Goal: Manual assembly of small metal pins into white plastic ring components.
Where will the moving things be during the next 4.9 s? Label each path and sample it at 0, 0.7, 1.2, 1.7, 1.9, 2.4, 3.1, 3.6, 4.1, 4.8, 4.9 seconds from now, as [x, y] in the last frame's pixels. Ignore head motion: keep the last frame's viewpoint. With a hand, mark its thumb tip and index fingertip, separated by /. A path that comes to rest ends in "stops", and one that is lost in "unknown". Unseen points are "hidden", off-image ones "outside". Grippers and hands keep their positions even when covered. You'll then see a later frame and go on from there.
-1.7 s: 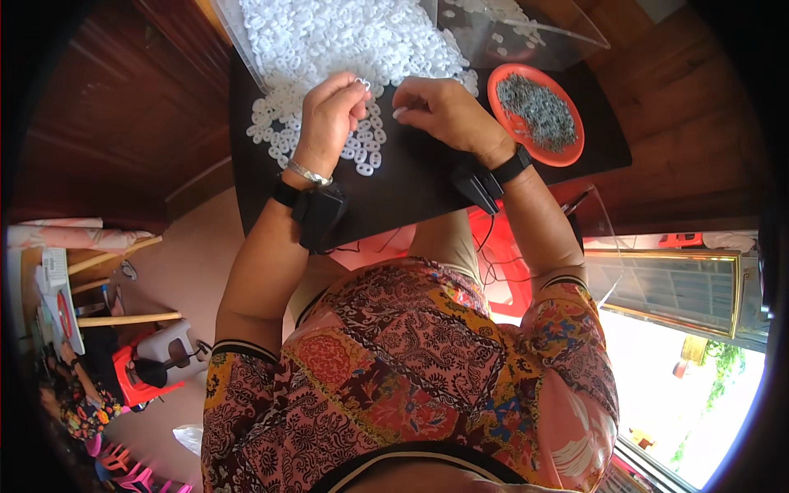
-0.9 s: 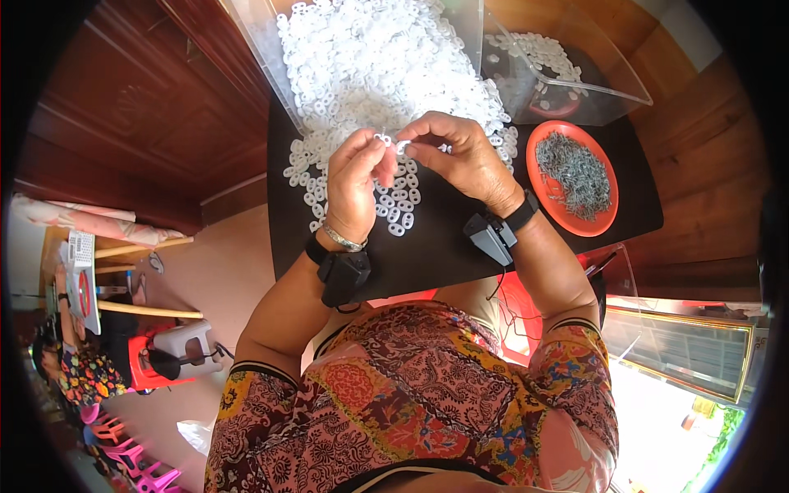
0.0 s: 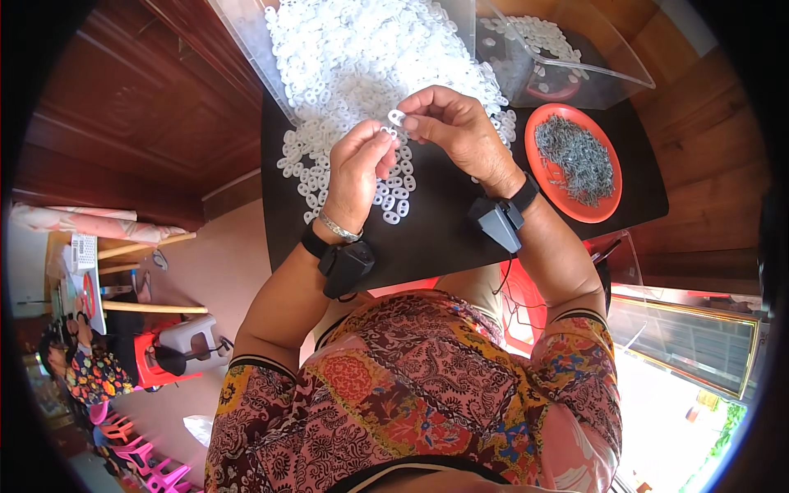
white plastic oval ring: [397, 117] [393, 125] [391, 131] [394, 133] [395, 134] [395, 136] [392, 136] hidden hidden hidden hidden
left hand: [386, 133]/[396, 146] [387, 137]/[396, 146] [380, 134]/[395, 142] [379, 127]/[394, 138] [379, 127]/[394, 140] [382, 131]/[396, 143] [378, 129]/[392, 148] [378, 118]/[388, 132] [384, 119]/[393, 132] [390, 127]/[396, 142] [390, 127]/[395, 142]
right hand: [409, 122]/[402, 110] [405, 129]/[398, 118] [392, 151]/[393, 129] [390, 156]/[390, 129] [389, 156]/[388, 125] [395, 150]/[390, 129] [393, 148]/[390, 134] [515, 28]/[517, 12] [471, 101]/[466, 93] [457, 113]/[456, 108] [455, 123]/[451, 119]

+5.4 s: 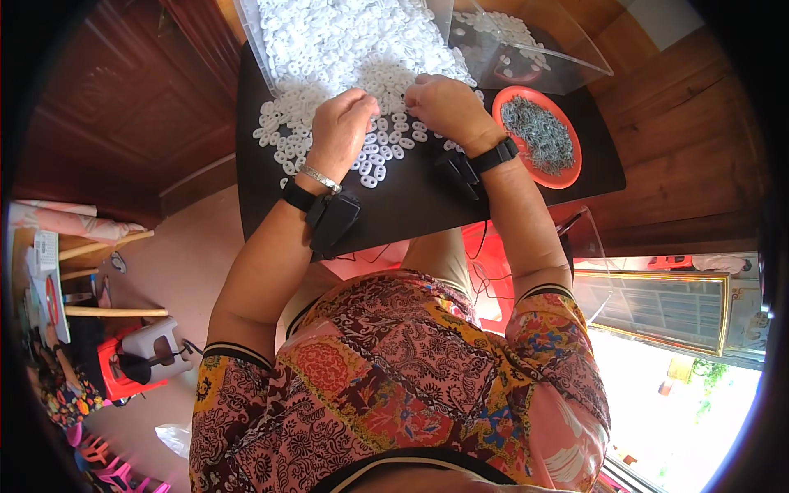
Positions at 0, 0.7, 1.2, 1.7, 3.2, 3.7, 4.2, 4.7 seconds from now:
white plastic oval ring: hidden [381, 102] [370, 101] [390, 108] stops
left hand: [372, 101]/[375, 117] [369, 102]/[382, 117] [364, 100]/[372, 106] [377, 108]/[380, 119] [387, 108]/[386, 124] stops
right hand: [414, 107]/[417, 105] [399, 101]/[396, 95] [389, 113]/[388, 95] [386, 119]/[383, 102] [527, 135]/[529, 133] [527, 140]/[526, 139] [521, 137]/[521, 133] [460, 90]/[462, 86]

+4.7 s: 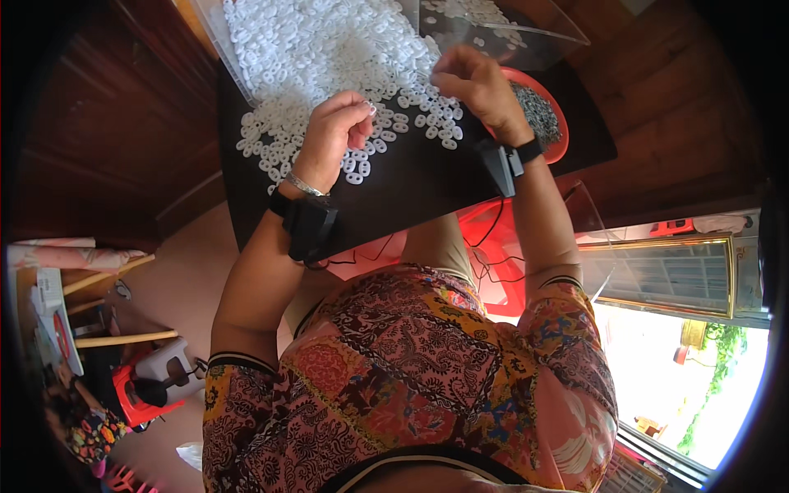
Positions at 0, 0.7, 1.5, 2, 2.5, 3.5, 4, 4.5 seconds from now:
white plastic oval ring: [370, 108] [364, 105] [364, 112] [324, 89] [332, 90] [359, 108] stops
white plastic oval ring: hidden hidden hidden hidden [370, 144] [374, 95] [370, 97] [365, 102]
left hand: [365, 106]/[369, 118] [364, 107]/[367, 116] [365, 118]/[363, 130] [322, 89]/[328, 98] [333, 91]/[337, 103] [356, 106]/[360, 116] stops
right hand: [436, 77]/[437, 73] [375, 93]/[370, 100] [373, 112]/[373, 117] [370, 152]/[367, 140] [375, 148]/[372, 136] [384, 97]/[373, 88] [381, 101]/[374, 92] [377, 106]/[368, 96]

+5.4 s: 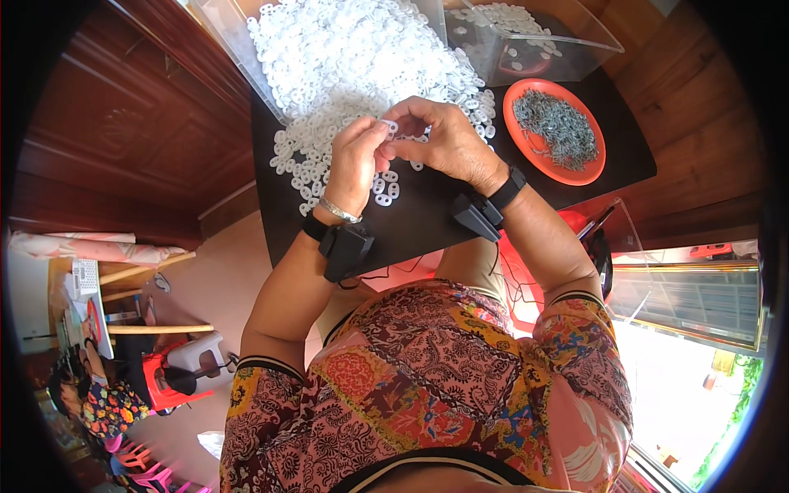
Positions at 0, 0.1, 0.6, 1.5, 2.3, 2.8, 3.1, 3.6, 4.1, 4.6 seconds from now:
white plastic oval ring: hidden hidden hidden hidden hidden hidden hidden hidden [398, 114] [406, 133]
left hand: [382, 125]/[393, 135] [382, 123]/[393, 133] [379, 124]/[392, 135] [384, 130]/[396, 145] [374, 112]/[382, 127] [375, 112]/[383, 127] [378, 112]/[385, 128] [379, 111]/[388, 126] [398, 121]/[404, 130] [402, 133]/[408, 145]
right hand: [393, 150]/[390, 125] [389, 147]/[389, 118] [394, 142]/[389, 119] [398, 142]/[394, 130] outside [478, 54]/[475, 43] [416, 124]/[415, 120] [415, 129]/[414, 128] [406, 121]/[407, 119] [421, 133]/[419, 125]

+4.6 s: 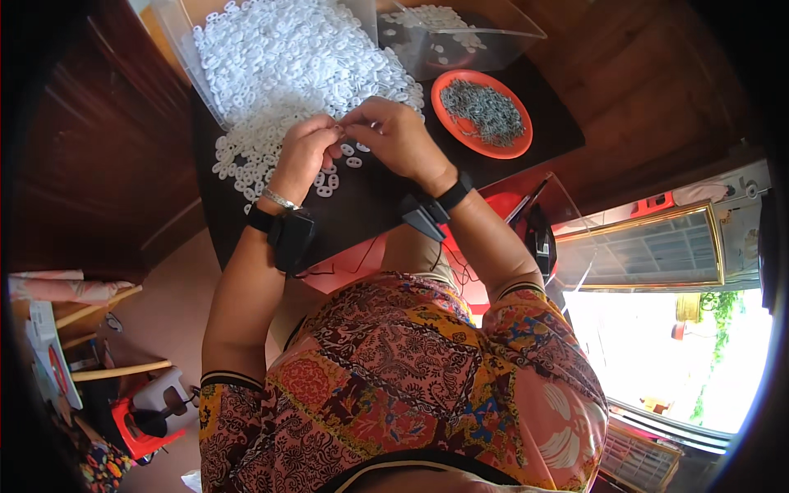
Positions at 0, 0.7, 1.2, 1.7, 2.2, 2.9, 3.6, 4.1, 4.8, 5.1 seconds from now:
white plastic oval ring: [340, 128] [338, 128] [337, 128] [337, 127] [338, 124] [338, 127] [333, 127] [301, 111] [322, 118] [322, 119]
right hand: [355, 127]/[353, 119] [462, 120]/[457, 118] [465, 118]/[462, 117] [458, 100]/[458, 99] [365, 96]/[366, 118] [345, 114]/[344, 124] [342, 123]/[346, 129] [339, 146]/[339, 137] [340, 127]/[336, 132] [340, 123]/[333, 129]

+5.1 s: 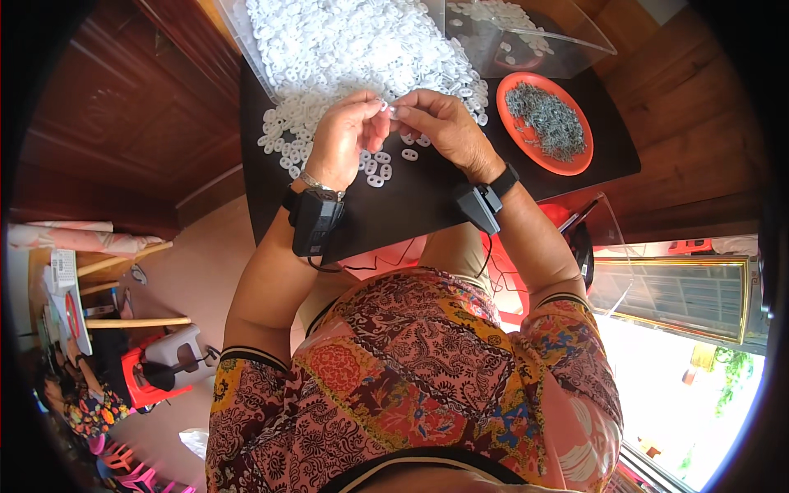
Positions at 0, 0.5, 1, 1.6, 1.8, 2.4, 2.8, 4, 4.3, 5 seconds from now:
white plastic oval ring: [382, 105] [390, 111] [393, 111] [394, 115] [393, 115] [393, 114] [391, 117] [399, 119] [396, 120] hidden
left hand: [375, 102]/[385, 115] [385, 107]/[394, 119] [387, 107]/[397, 117] [389, 113]/[395, 128] [388, 114]/[393, 128] [386, 111]/[395, 124] [383, 105]/[394, 120] [386, 111]/[395, 130] [386, 111]/[393, 131] [368, 92]/[374, 106]
right hand: [401, 111]/[392, 115] [403, 114]/[396, 108] [404, 114]/[392, 96] [412, 106]/[403, 98] [409, 110]/[401, 100] [394, 134]/[397, 108] [394, 136]/[398, 110] [397, 129]/[396, 115] [395, 128]/[395, 118] [440, 31]/[442, 23]

